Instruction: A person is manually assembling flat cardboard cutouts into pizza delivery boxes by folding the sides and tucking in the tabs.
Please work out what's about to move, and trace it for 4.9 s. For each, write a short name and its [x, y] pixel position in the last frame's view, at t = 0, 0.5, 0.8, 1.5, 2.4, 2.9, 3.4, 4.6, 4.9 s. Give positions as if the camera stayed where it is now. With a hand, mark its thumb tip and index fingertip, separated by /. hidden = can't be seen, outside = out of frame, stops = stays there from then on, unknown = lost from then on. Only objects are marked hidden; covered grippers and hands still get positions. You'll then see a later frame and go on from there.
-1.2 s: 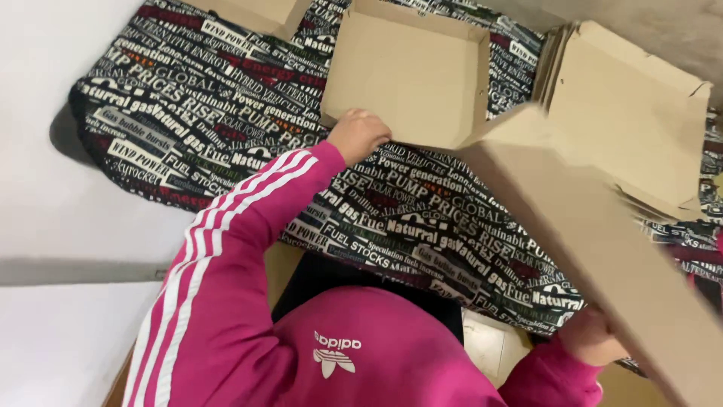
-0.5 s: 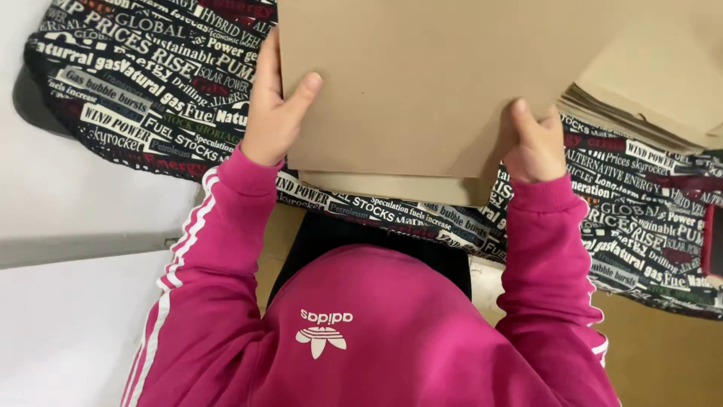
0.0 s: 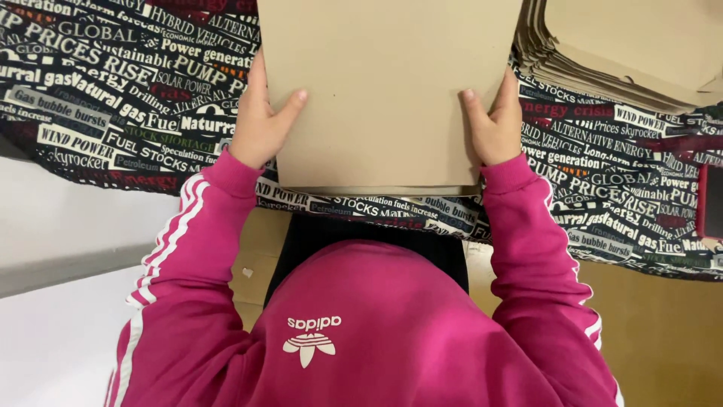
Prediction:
brown cardboard pizza box lid: [382, 79] [383, 110] [379, 108] [375, 117] [379, 121] [392, 119] [401, 126] [396, 78] [389, 84]
left hand: [304, 95]/[278, 46] [310, 130]/[285, 105] [309, 83]/[284, 54] [307, 9]/[292, 13] [368, 8]/outside [412, 11]/[364, 20] [428, 26]/[409, 36] [298, 113]/[249, 53] [285, 55]/[256, 17]
right hand: [470, 94]/[494, 61] [445, 136]/[464, 116] [448, 136]/[460, 113] [457, 132]/[460, 109] [461, 134]/[463, 108] [462, 136]/[463, 107] [462, 138]/[467, 105] [483, 123]/[519, 79] [525, 103]/[551, 65]

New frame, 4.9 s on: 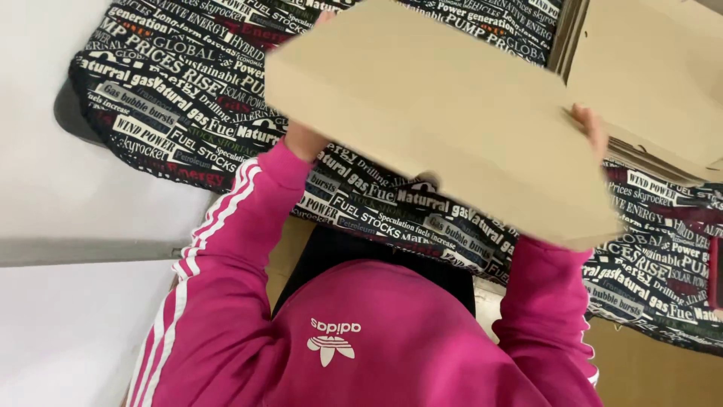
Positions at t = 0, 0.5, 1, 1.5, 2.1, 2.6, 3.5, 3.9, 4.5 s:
brown cardboard pizza box lid: [441, 113] [397, 146] outside outside outside outside outside hidden hidden
flat cardboard box cutout: [655, 79] [655, 79] [655, 79] [655, 79] [655, 79] [655, 79] outside [537, 122] [452, 153]
left hand: [346, 83]/[330, 50] [313, 187]/[335, 180] [234, 20]/[218, 17] outside outside [347, 147]/[344, 118] [339, 134]/[337, 122] [363, 172]/[359, 139] [368, 222]/[373, 220]
right hand: [553, 147]/[579, 117] [458, 193]/[471, 169] [461, 193]/[490, 159] [467, 185]/[486, 154] [472, 183]/[486, 159] [585, 119]/[610, 100] [632, 92]/[622, 97] [444, 173]/[443, 173] [392, 230]/[390, 224]

